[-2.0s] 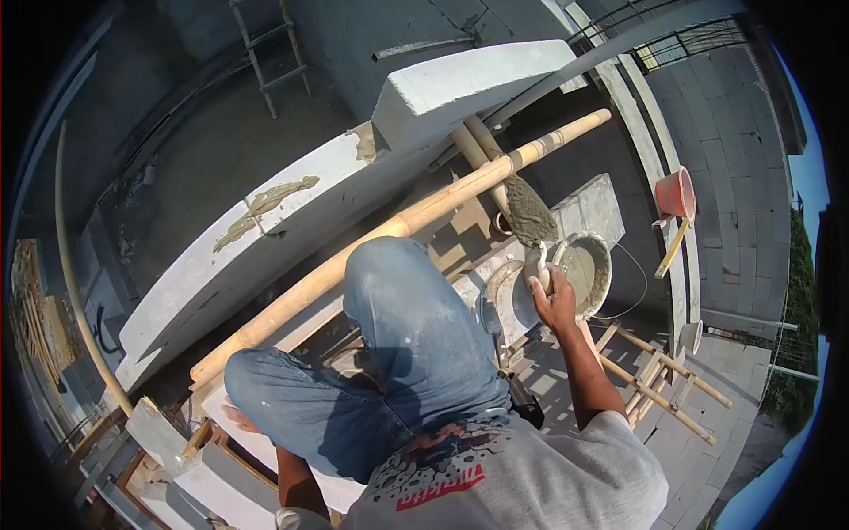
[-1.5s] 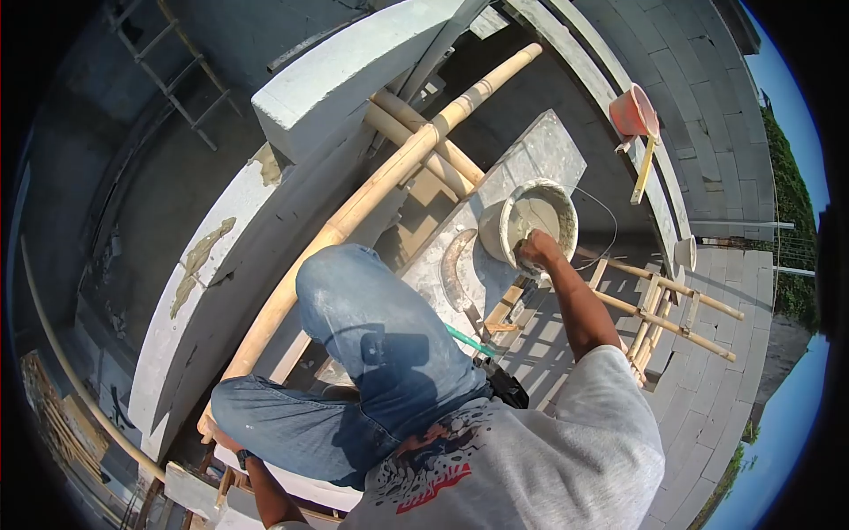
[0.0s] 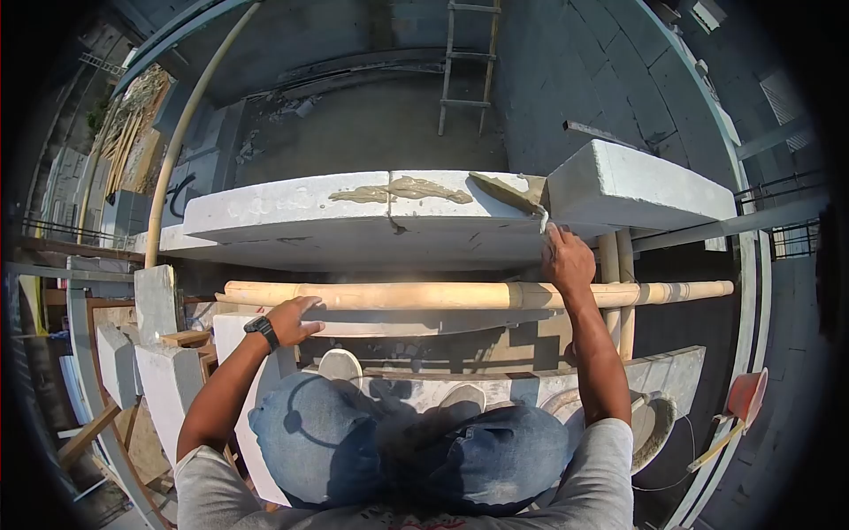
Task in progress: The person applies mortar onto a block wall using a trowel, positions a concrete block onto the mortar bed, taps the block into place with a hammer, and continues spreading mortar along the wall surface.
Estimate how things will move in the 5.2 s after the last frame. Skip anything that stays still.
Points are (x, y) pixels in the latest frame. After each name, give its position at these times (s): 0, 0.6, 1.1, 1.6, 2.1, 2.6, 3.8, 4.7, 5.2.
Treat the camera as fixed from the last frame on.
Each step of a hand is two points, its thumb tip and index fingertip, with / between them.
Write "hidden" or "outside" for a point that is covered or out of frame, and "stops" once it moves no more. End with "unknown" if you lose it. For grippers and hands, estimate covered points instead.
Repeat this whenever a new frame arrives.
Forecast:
steel trowel with wooden handle: (517, 200) (409, 195) (505, 227) (355, 229) (336, 217) (304, 198) (289, 262) (630, 435) (649, 462)
left hand: (321, 327)/(317, 301) (341, 314)/(333, 281) (343, 315)/(332, 280) (343, 315)/(333, 279) (342, 313)/(332, 279) (342, 315)/(332, 280) (340, 312)/(337, 287) (375, 309)/(381, 274) (359, 301)/(353, 266)
right hand: (547, 246)/(549, 228) (448, 230)/(445, 214) (504, 248)/(493, 256) (368, 248)/(369, 265) (347, 259)/(362, 248) (344, 231)/(341, 211) (306, 281)/(319, 294) (623, 456)/(624, 457) (630, 496)/(625, 500)

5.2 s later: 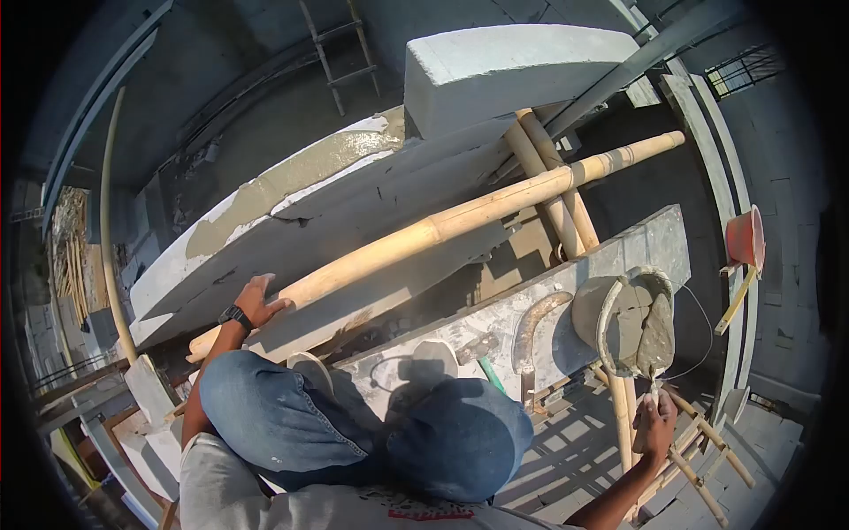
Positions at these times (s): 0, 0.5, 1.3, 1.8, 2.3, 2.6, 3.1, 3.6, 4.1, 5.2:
steel trowel with wooden handle: (655, 350) (335, 196) (164, 258) (180, 280) (191, 249) (179, 238) (179, 292) (242, 229) (230, 259) (286, 214)
left hand: (287, 304)/(271, 275) (277, 322)/(257, 301) (278, 327)/(259, 306) stops
right hand: (648, 395)/(646, 401) (383, 256)/(381, 235) (194, 267)/(189, 251) (188, 290)/(202, 300) (201, 266)/(217, 271) (182, 245)/(194, 253) (191, 303)/(209, 309) (247, 258)/(267, 263) (244, 282)/(263, 286) (294, 245)/(315, 240)

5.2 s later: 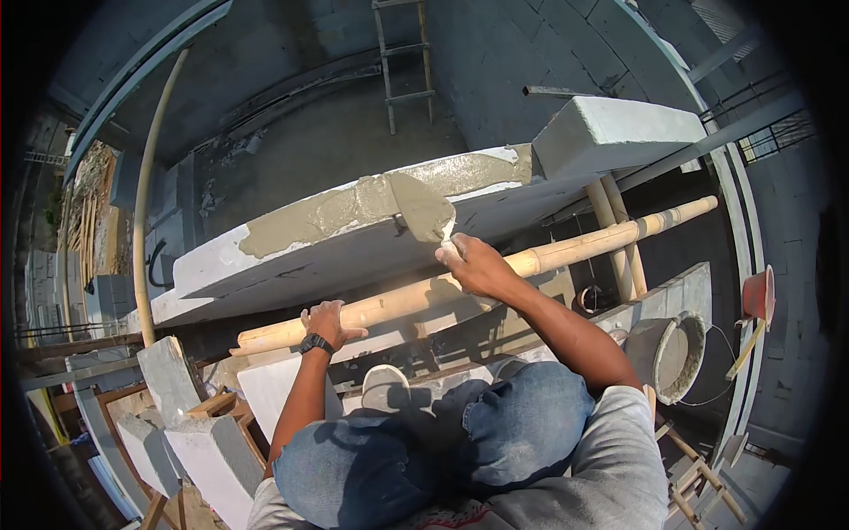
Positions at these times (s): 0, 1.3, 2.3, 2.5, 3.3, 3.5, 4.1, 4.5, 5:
steel trowel with wooden handle: (431, 219) (519, 194) (547, 224) (540, 227) (668, 359) (676, 375) (649, 257) (581, 212) (590, 156)
left hand: (368, 336)/(341, 305) (365, 335)/(340, 306) (367, 336)/(340, 305) (366, 336)/(340, 306) (438, 300)/(436, 263) (456, 289)/(463, 252) (457, 300)/(456, 265) (390, 355)/(373, 318) (429, 341)/(413, 305)
right hand: (441, 252)/(453, 251) (529, 224)/(534, 234) (551, 252)/(544, 260) (548, 260)/(542, 267) (668, 383)/(672, 385) (681, 395)/(679, 402) (654, 310)/(651, 299) (592, 240)/(596, 251) (613, 178)/(603, 184)

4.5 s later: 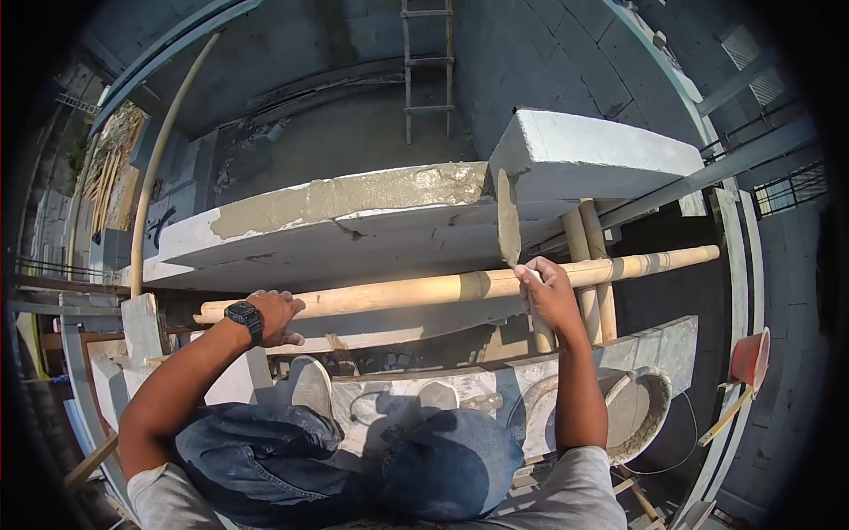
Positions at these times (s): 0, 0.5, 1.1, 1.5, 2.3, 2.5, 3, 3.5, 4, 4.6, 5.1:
steel trowel with wooden handle: (511, 236) (520, 174) (565, 136) (577, 138) (504, 199) (518, 179) (520, 181) (491, 204) (540, 155) (548, 210) (504, 207)
left hand: (300, 344)/(296, 308) (335, 339)/(333, 304) (317, 348)/(314, 316) (336, 346)/(335, 313) (312, 357)/(313, 320) (315, 357)/(318, 321) (314, 354)/(314, 320) (319, 354)/(319, 319) (322, 354)/(321, 320) (318, 343)/(317, 310) (330, 343)/(329, 310)
right hand: (518, 268)/(523, 281) (546, 200)/(535, 207) (598, 178)/(589, 182) (630, 153)/(625, 148) (515, 225)/(522, 246) (524, 220)/(529, 243) (540, 212)/(536, 233) (505, 221)/(508, 241) (571, 189)/(562, 213) (578, 230)/(575, 253) (525, 222)/(525, 241)

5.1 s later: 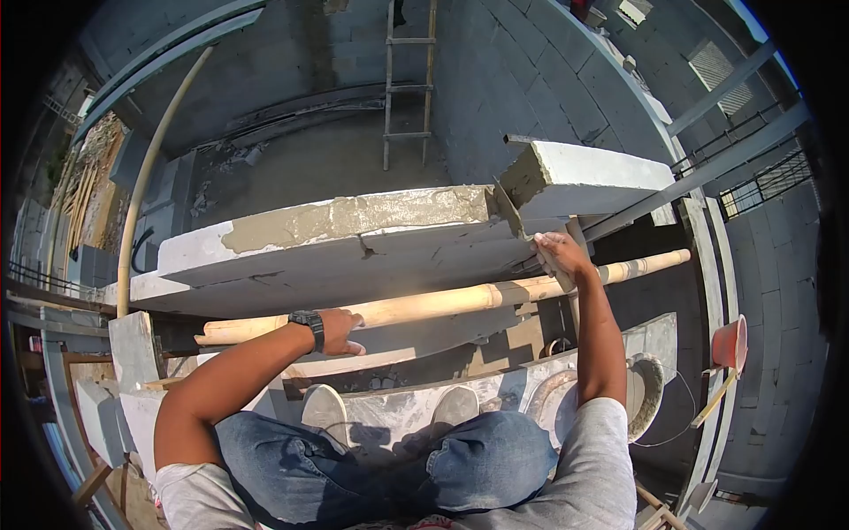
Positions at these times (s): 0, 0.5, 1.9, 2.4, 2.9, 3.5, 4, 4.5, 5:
steel trowel with wooden handle: (517, 223) (543, 258) (622, 387) hidden hidden hidden hidden hidden hidden
white concrete block: (268, 401) (268, 401) (268, 401) (243, 428) (268, 444) (261, 451) (252, 466) (239, 449) (245, 320)
left hand: (363, 355)/(356, 324) (363, 357)/(358, 328) (357, 313)/(351, 281) (250, 468)/(238, 463) outside/(297, 523) outside outside outside (195, 488)/(136, 428)
right hand: (536, 235)/(535, 251) (570, 279)/(569, 291) (614, 358)/(623, 354) (279, 349)/(292, 327) (220, 359)/(232, 347) (192, 371)/(232, 351) (205, 409)/(158, 381) (224, 366)/(189, 365) (363, 224)/(292, 172)

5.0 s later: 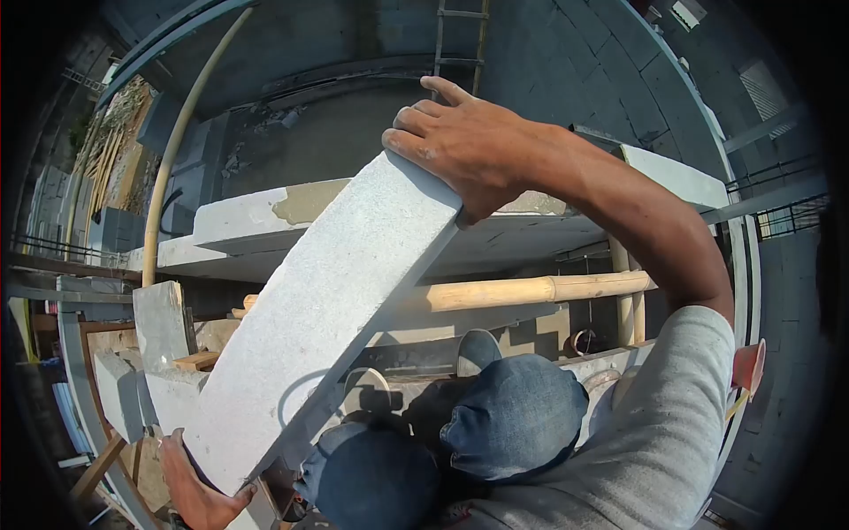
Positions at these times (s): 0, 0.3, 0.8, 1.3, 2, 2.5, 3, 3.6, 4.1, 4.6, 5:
white concrete block: (325, 315) (409, 223) (492, 170) (476, 167) (454, 166) (454, 167) (483, 164) (481, 164) (488, 163) (456, 161) (453, 162)
mallet with green handle: (573, 403) (573, 403) (573, 403) (573, 403) (573, 403) (573, 403) (573, 403) (573, 403) (556, 442) (590, 319) (582, 57)
left hand: (240, 489)/(173, 430) (209, 330)/(192, 233) (302, 202)/(317, 114) (312, 208)/(320, 125) (311, 205)/(317, 128) (312, 203)/(316, 126) (370, 210)/(366, 101) (474, 190)/(478, 111) (490, 192)/(475, 119) (473, 187)/(470, 124) (475, 183)/(467, 129)
right hand: (474, 214)/(396, 144) (574, 214)/(560, 129) (601, 208)/(604, 137) (599, 205)/(599, 136) (599, 206)/(594, 132) (599, 204)/(594, 130) (599, 199)/(599, 132) (594, 192)/(606, 130) (551, 410)/(569, 405) (565, 404)/(572, 407) (599, 97)/(600, 76)

